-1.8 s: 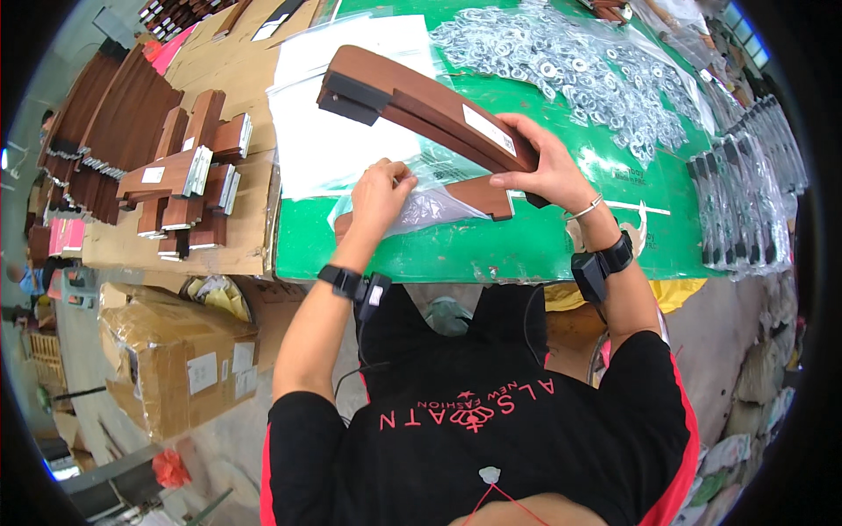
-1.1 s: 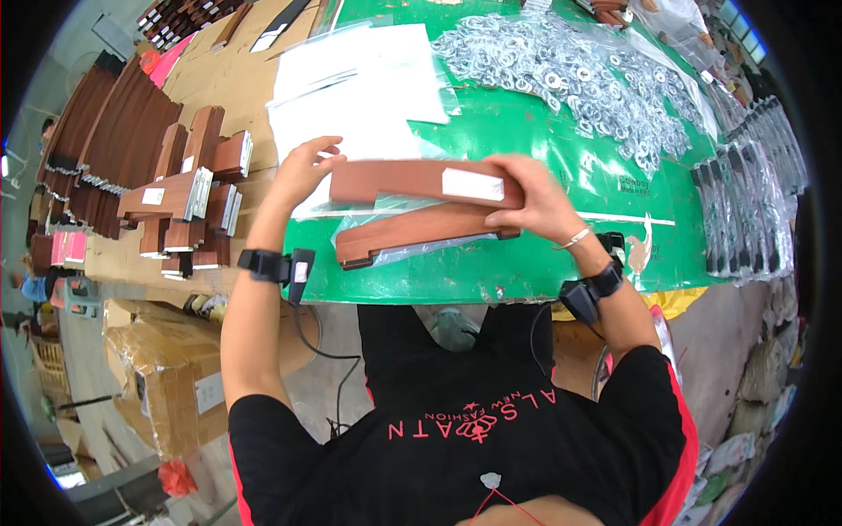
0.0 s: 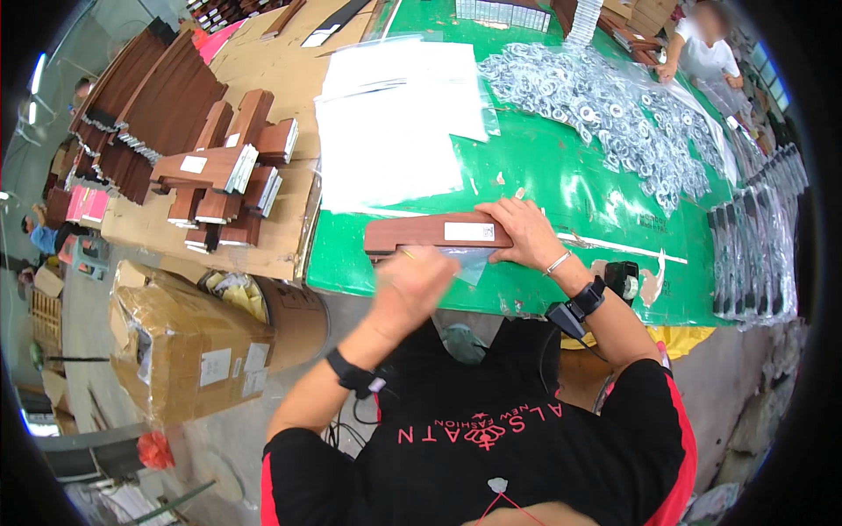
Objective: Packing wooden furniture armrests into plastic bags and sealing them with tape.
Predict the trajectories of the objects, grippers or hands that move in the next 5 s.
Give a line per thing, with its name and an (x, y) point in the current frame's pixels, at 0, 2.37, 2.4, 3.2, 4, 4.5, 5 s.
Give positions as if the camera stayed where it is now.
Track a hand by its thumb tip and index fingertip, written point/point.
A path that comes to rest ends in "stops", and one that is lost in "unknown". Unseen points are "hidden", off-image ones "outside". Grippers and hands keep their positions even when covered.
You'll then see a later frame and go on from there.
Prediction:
brown wooden armrest with white label: (437, 231) (454, 231) (454, 231) (432, 270) (526, 219) (518, 258) (551, 230)
brown wooden armrest: (434, 250) (434, 250) (434, 250) (432, 256) (506, 234) (498, 272) (535, 236)
small clear plastic sheet: (458, 260) (459, 262) (459, 262) (430, 248) (504, 237) (498, 279) (522, 217)
large clear plastic bag: hidden (228, 349) (248, 356) (461, 348) (261, 266) (407, 272) (350, 132)
left hand: (447, 272)/(447, 263) (206, 393)/(192, 360) (234, 382)/(231, 347) (446, 289)/(454, 291) (322, 203)/(350, 160) (450, 212)/(444, 188) (257, 34)/outside
right hand: (497, 264)/(481, 209) (517, 214)/(518, 196) (508, 210)/(510, 190) (488, 291)/(485, 249) (547, 268)/(529, 233) (536, 316)/(519, 267) (563, 251)/(527, 244)

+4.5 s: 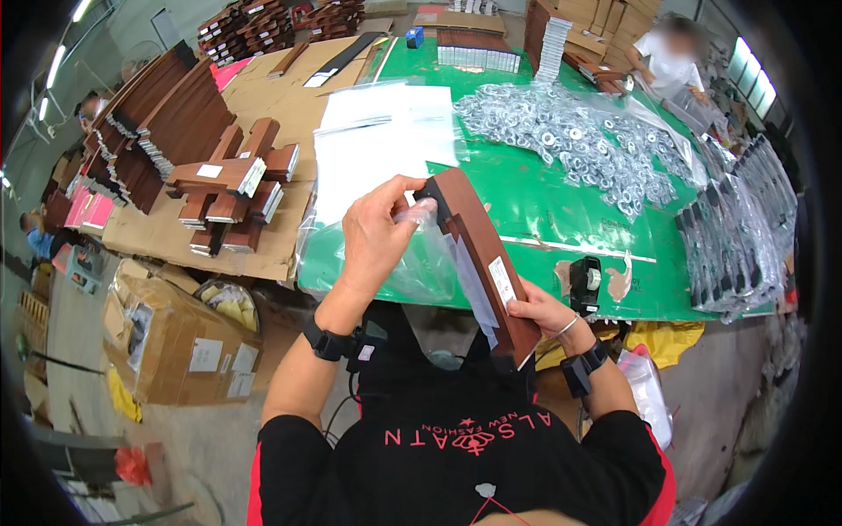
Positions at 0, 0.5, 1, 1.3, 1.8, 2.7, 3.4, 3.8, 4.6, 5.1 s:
brown wooden armrest with white label: (487, 256) (514, 230) (531, 219) (536, 274) (485, 281) (460, 266) (447, 233) (466, 232) (439, 219) (421, 246)
brown wooden armrest: (467, 263) (492, 229) (510, 219) (510, 285) (467, 287) hidden hidden hidden hidden hidden
small clear plastic sheet: (471, 279) (489, 221) (508, 216) (513, 301) (473, 308) hidden hidden hidden hidden hidden
large clear plastic bag: (388, 256) (349, 138) (460, 245) (449, 191) (465, 174) (440, 194) (456, 220) (468, 232) (455, 266) (429, 267)
left hand: (423, 207)/(419, 188) (292, 61)/(316, 29) (428, 269)/(465, 244) (419, 171)/(426, 157) (439, 202)/(444, 170) (410, 237)/(431, 199) (494, 327)/(526, 297) (421, 334)/(443, 304) (358, 255)/(348, 239) (317, 223)/(314, 200)
right hand: (505, 306)/(491, 270) (526, 247)/(494, 244) (536, 244)/(514, 236) (559, 333)/(529, 298) (495, 322)/(494, 293) (463, 294)/(457, 280) (450, 277)/(450, 257) (456, 263)/(452, 248) (435, 255)/(436, 238) (429, 285)/(439, 245)

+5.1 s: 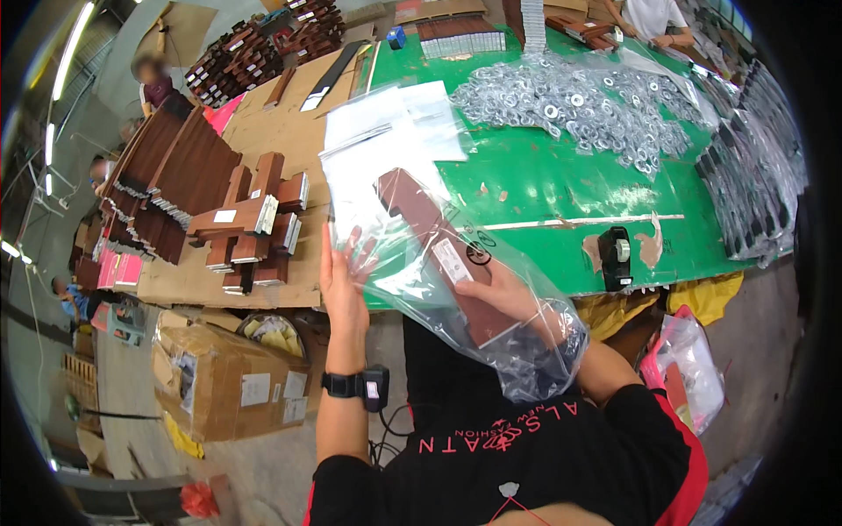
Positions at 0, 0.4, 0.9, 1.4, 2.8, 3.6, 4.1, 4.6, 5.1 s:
brown wooden armrest with white label: (442, 250) (440, 258) (429, 238) (424, 234) (440, 224) (421, 226) stops
large clear plastic bag: (454, 270) (461, 279) (451, 259) (457, 255) (457, 260) (459, 254) (465, 247) stops
small packet of metal washers: hidden hidden hidden hidden hidden hidden hidden (589, 145) (595, 183)
left hand: (336, 248)/(329, 225) (362, 265)/(375, 255) (380, 308)/(350, 293) (445, 297)/(453, 275) (456, 316)/(480, 302) (503, 236)/(512, 221) (501, 236)/(511, 213) (503, 237)/(515, 206) (561, 224)/(573, 221)
right hand: (457, 288)/(460, 245) (456, 291)/(455, 253) (451, 254)/(441, 220) (472, 263)/(450, 221) (507, 251)/(518, 221) (524, 256)/(509, 242) (553, 224)/(557, 200) (576, 155)/(590, 154) (601, 173)/(602, 185)

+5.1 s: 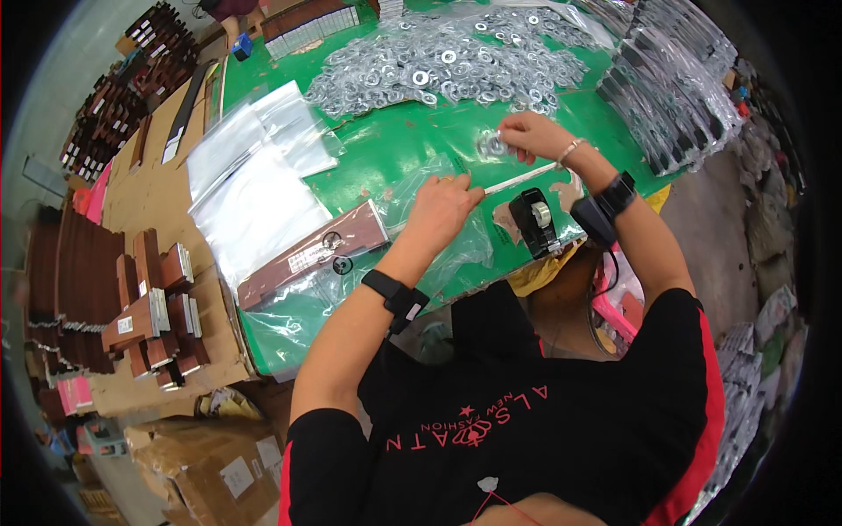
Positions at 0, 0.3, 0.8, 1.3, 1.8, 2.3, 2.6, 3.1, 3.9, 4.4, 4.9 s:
large clear plastic bag: (368, 260) (371, 260) (348, 266) (377, 264) (379, 263) (375, 254) (371, 253) (376, 253) (340, 275) stops
small packet of metal washers: (493, 145) (460, 199) (375, 234) hidden hidden hidden hidden hidden hidden hidden hidden
left hand: (466, 201)/(478, 194) (458, 181)/(458, 177) (464, 188)/(464, 181) (381, 241)/(385, 229) (424, 270)/(431, 229) (397, 234)/(402, 220) (401, 219)/(395, 216) (400, 217)/(398, 210) (322, 181)/(329, 156) (354, 205)/(369, 202) (350, 211)/(359, 200)
right hand: (499, 133)/(502, 144) (460, 197)/(467, 207) (431, 229)/(423, 225) (485, 207)/(473, 213) (507, 251)/(519, 246) (438, 164)/(465, 154) (428, 168)/(445, 167) (440, 174)/(451, 172) (355, 219)/(363, 213) (357, 241)/(357, 231) (427, 274)/(462, 234)

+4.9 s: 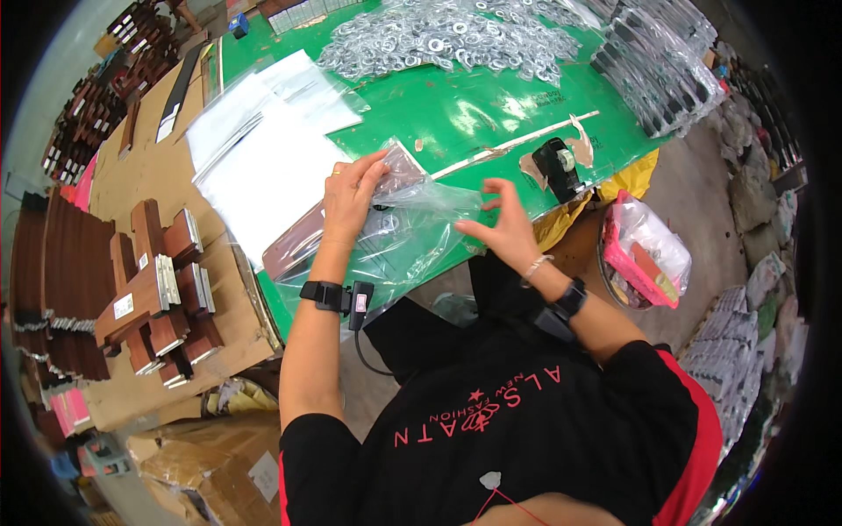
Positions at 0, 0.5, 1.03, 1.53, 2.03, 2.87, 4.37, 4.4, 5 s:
brown wooden armrest with white label: (339, 213) (339, 213) (339, 214) (338, 218) (337, 225) (384, 232) (370, 245) stops
large clear plastic bag: (375, 234) (367, 236) (369, 236) (357, 225) (345, 231) (382, 229) (368, 236) stops
left hand: (378, 164)/(383, 156) (395, 187)/(380, 153) (391, 220)/(390, 156) (382, 201)/(385, 193) (380, 221)/(365, 198) (305, 249)/(304, 244) (396, 195)/(393, 202) (396, 194)/(393, 201) (391, 190)/(390, 192)
right hand: (462, 222)/(491, 182) (476, 249)/(465, 251) (458, 216)/(429, 202) (420, 178)/(414, 172) (404, 170)/(392, 160) (443, 185)/(426, 176) (432, 148)/(431, 137) (442, 146)/(443, 129) (405, 203)/(411, 203)

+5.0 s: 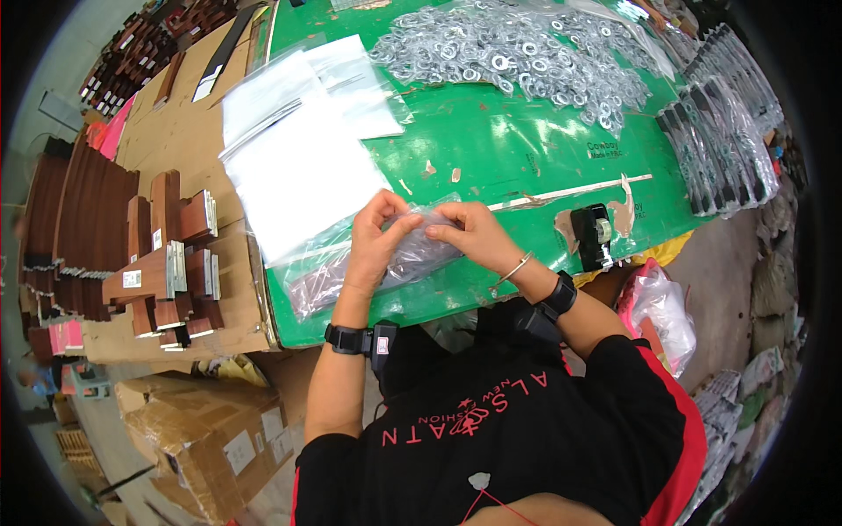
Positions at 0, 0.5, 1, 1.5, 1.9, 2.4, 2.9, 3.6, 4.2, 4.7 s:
brown wooden armrest with white label: (382, 263) (384, 265) (380, 264) (377, 252) (380, 253) (379, 258) (381, 261) (398, 244) (404, 260) (406, 254)
large clear plastic bag: (382, 258) (384, 260) (380, 258) (377, 250) (380, 250) (379, 255) (381, 258) (398, 242) (404, 260) (406, 254)
left hand: (416, 218)/(415, 219) (418, 214)/(416, 214) (416, 203)/(412, 213) (424, 187)/(409, 201) (423, 193)/(411, 210) (426, 195)/(410, 214) (423, 195)/(409, 213) (452, 193)/(434, 195) (468, 201)/(449, 203) (460, 254)/(456, 217)
right hand: (428, 235)/(434, 234) (450, 205)/(441, 188) (444, 268)/(441, 181) (448, 264)/(437, 181) (446, 276)/(452, 171) (450, 225)/(450, 187) (447, 272)/(443, 180) (446, 256)/(471, 179) (458, 226)/(460, 200) (463, 209)/(469, 189)

